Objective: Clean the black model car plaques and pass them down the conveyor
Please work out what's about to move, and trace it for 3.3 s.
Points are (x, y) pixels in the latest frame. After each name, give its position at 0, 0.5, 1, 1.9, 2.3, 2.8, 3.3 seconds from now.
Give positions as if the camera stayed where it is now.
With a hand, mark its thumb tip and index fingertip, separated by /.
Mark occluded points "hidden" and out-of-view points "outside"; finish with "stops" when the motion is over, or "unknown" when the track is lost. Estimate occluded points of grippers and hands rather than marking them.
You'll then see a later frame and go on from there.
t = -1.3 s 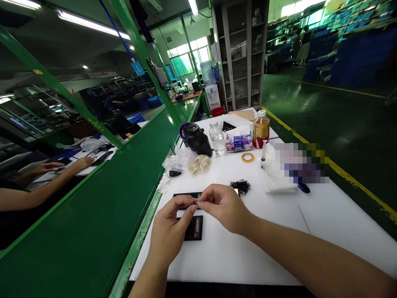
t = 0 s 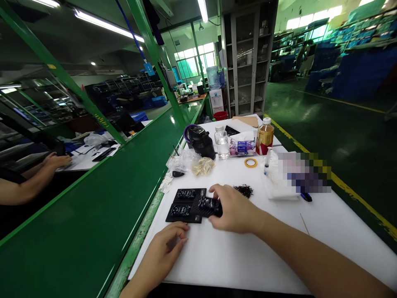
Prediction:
black model car plaque: (214, 206) (192, 240) (198, 240) stops
small thin black part: (187, 238) (180, 235) (191, 228) (192, 230) (194, 232) (194, 242) (197, 240)
left hand: (186, 236)/(186, 243) (175, 237)/(178, 236) (187, 228)/(191, 229) (189, 228)/(192, 231) (189, 231)/(192, 233) (195, 238)/(196, 251) (195, 239)/(196, 242)
right hand: (215, 218)/(211, 196) (190, 251)/(187, 228) (199, 233)/(195, 233) (198, 235)/(197, 236) (197, 234)/(197, 237) (201, 245)/(202, 247) (201, 241)/(201, 243)

